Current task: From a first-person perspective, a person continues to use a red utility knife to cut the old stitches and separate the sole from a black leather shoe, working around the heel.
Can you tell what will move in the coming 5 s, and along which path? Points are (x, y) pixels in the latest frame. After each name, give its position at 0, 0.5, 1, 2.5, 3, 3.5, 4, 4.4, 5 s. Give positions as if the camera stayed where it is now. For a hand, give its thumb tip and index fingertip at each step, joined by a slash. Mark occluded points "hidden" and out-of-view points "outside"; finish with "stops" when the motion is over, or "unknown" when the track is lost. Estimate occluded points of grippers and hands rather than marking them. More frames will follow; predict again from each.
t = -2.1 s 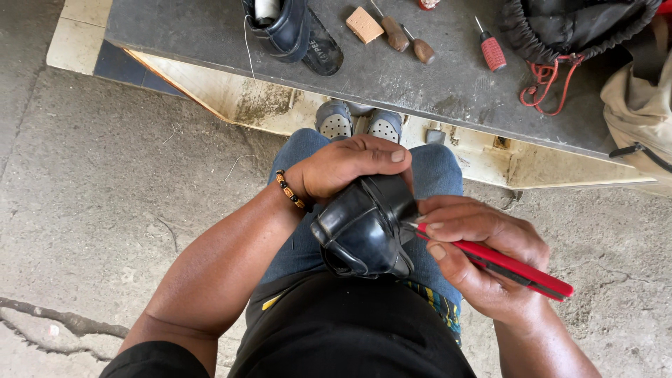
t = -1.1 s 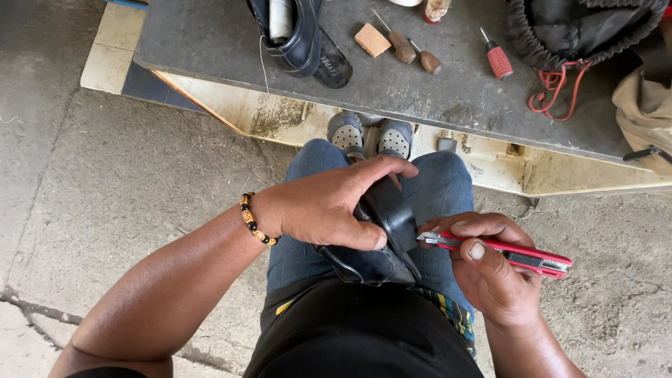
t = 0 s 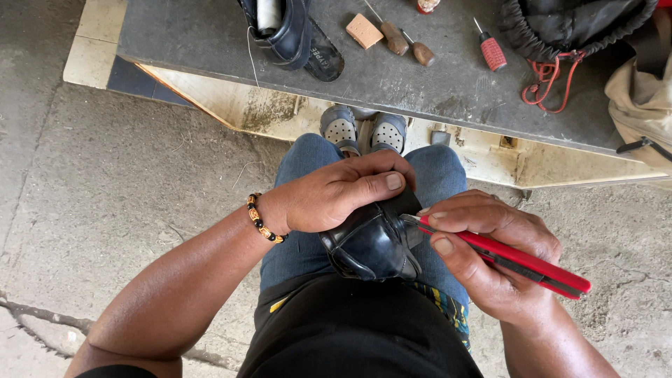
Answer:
black leather shoe: (373, 233) (377, 233) (376, 226) (380, 229) (370, 227) (369, 228) (377, 235) (391, 259) (424, 279)
red utility knife: (500, 255) (498, 255) (520, 260) (471, 288) (512, 254) (502, 253) (523, 256) (541, 272) (582, 316)
left hand: (400, 179)/(412, 195) (404, 179)/(406, 197) (396, 167)/(399, 185) (396, 171)/(401, 188) (400, 194)/(399, 180) (376, 183)/(413, 167) (386, 179)/(413, 191) (403, 195)/(432, 210) (446, 216)/(449, 242)
right hand: (439, 237)/(436, 222) (440, 242)/(439, 231) (465, 248)/(465, 232) (434, 253)/(432, 244) (476, 238)/(479, 225) (466, 237)/(465, 224) (485, 242)/(483, 226) (502, 260)/(499, 241) (498, 287)/(497, 267)

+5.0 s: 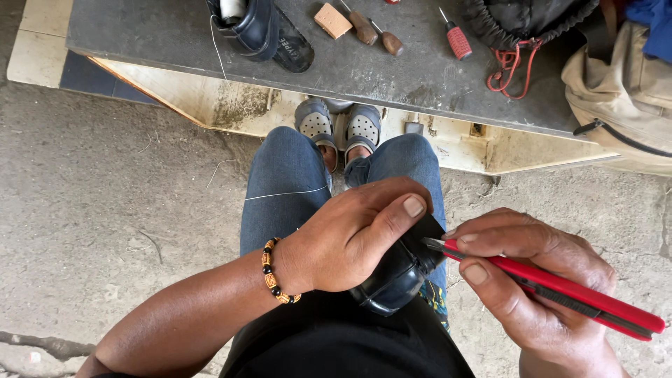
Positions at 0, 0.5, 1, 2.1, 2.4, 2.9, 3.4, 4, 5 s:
black leather shoe: (399, 262) (396, 260) (397, 256) (376, 235) (376, 244) (376, 239) (377, 232) (375, 218) (361, 211)
red utility knife: (546, 286) (531, 286) (526, 286) (539, 278) (540, 266) (529, 270) (448, 196) (429, 197) (431, 187)
left hand: (417, 199)/(422, 225) (409, 195)/(411, 219) (407, 192)/(408, 212) (392, 180)/(388, 192) (401, 231)/(395, 202) (389, 188)/(413, 190) (387, 210)/(379, 186) (370, 217)/(362, 203) (373, 234)/(362, 154)
right hand: (469, 266)/(467, 247) (458, 266)/(454, 255) (460, 266)/(464, 257) (491, 269)/(490, 255) (501, 256)/(498, 235) (475, 259)/(478, 240) (437, 178)/(410, 154) (413, 173)/(400, 146) (414, 158)/(401, 138)

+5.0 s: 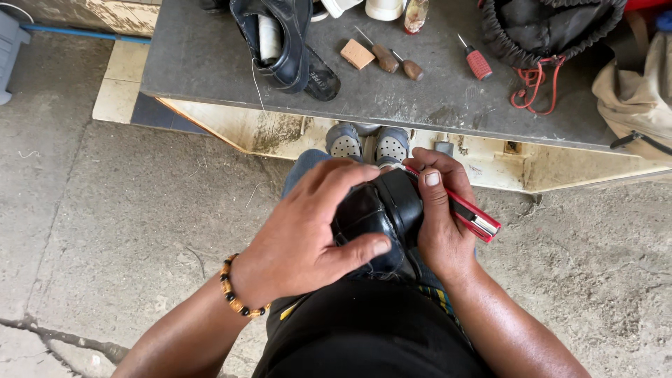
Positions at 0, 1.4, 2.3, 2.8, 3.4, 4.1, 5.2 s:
black leather shoe: (380, 223) (375, 205) (372, 207) (371, 206) (375, 207) (375, 209) (392, 224)
red utility knife: (449, 201) (464, 212) (476, 225) (458, 217) (462, 228) (491, 220) (495, 235)
left hand: (388, 242)/(378, 170) (376, 184)/(368, 140) (364, 186)/(358, 144) (366, 186)/(359, 142) (372, 190)/(365, 146) (372, 197)/(364, 146) (313, 160)/(327, 111)
right hand: (430, 173)/(419, 155) (424, 204)/(427, 190) (438, 218)/(440, 207) (417, 210)/(418, 200) (423, 219)/(424, 209) (465, 207)/(450, 187) (456, 257)/(470, 200)

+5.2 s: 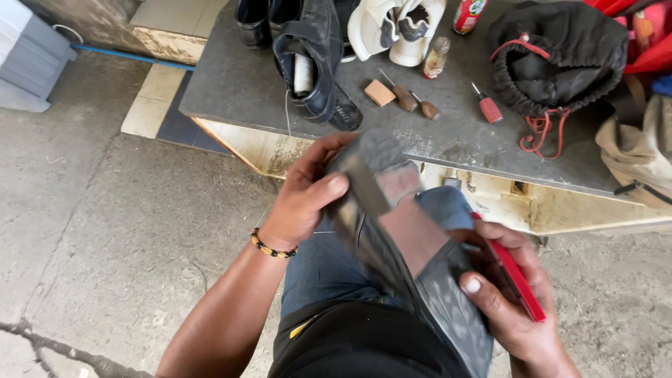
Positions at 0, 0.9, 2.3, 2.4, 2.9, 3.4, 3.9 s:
black leather shoe: (410, 247) (447, 248) stops
red utility knife: (506, 265) (516, 256) (514, 260) (515, 261) (517, 267) (523, 274) (529, 284)
left hand: (345, 182)/(357, 140) (454, 197)/(440, 175) (458, 206)/(444, 183) stops
right hand: (468, 283)/(482, 230) (493, 236)/(491, 232) (487, 240)/(488, 233) (490, 242)/(490, 233) (490, 250)/(489, 240) (494, 258)/(492, 249) (497, 269)/(496, 258)

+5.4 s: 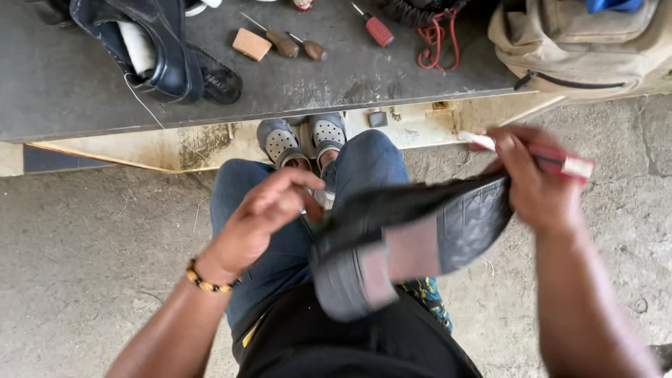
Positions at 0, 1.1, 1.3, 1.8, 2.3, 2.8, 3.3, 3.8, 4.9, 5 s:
black leather shoe: (410, 242) (363, 191) (370, 193) (371, 194) (369, 193) (372, 194) (374, 194) (371, 189) stops
red utility knife: (530, 154) (407, 196) (412, 201) (408, 208) (408, 213) (414, 227) (420, 237) (422, 243) (431, 225) (429, 224)
left hand: (297, 204)/(320, 189) (349, 138)/(353, 157) (346, 155)/(355, 165) (346, 162)/(357, 170) (348, 164)/(360, 172) (346, 171)/(360, 173) (348, 178)/(359, 179) (349, 178)/(360, 177) (340, 193)/(348, 189) (341, 190)/(344, 194)
right hand: (503, 135)/(492, 132) (384, 188)/(381, 176) (384, 194)/(379, 181) (382, 199)/(381, 189) (382, 206)/(377, 193) (388, 222)/(383, 210) (394, 232)/(390, 220) (394, 237)/(389, 225) (411, 216)/(404, 208) (408, 216)/(402, 208)

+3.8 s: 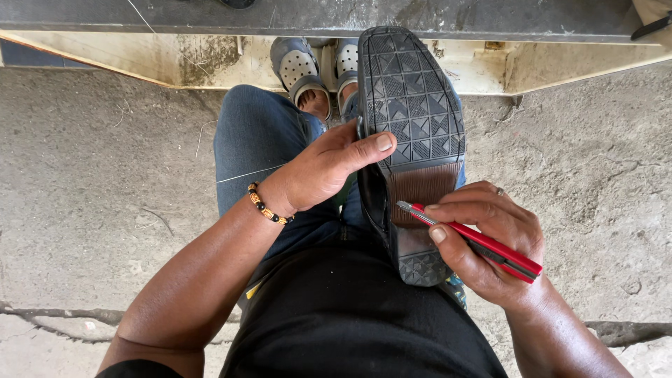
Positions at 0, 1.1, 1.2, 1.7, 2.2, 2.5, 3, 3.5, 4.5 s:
black leather shoe: (412, 158) (412, 161) (412, 162) (414, 160) (411, 163) (410, 158) (412, 156) (409, 156) (378, 158)
red utility knife: (470, 240) (481, 215) (479, 214) (475, 214) (474, 234) (467, 237) (468, 249) (534, 219) (495, 196)
left hand: (388, 141)/(399, 138) (376, 161)/(386, 158) (377, 158)/(380, 163) (368, 252)/(364, 257) (394, 136)/(394, 113) (395, 140)/(388, 108) (402, 149)/(392, 109) (392, 136)/(392, 101) (372, 142)/(367, 118)
right hand: (436, 226)/(432, 210) (459, 201)/(449, 187) (456, 200)/(447, 186) (452, 200)/(446, 185) (446, 223)/(441, 208) (439, 224)/(436, 213) (432, 233)/(431, 224) (514, 202)/(504, 189) (461, 170)/(461, 159)

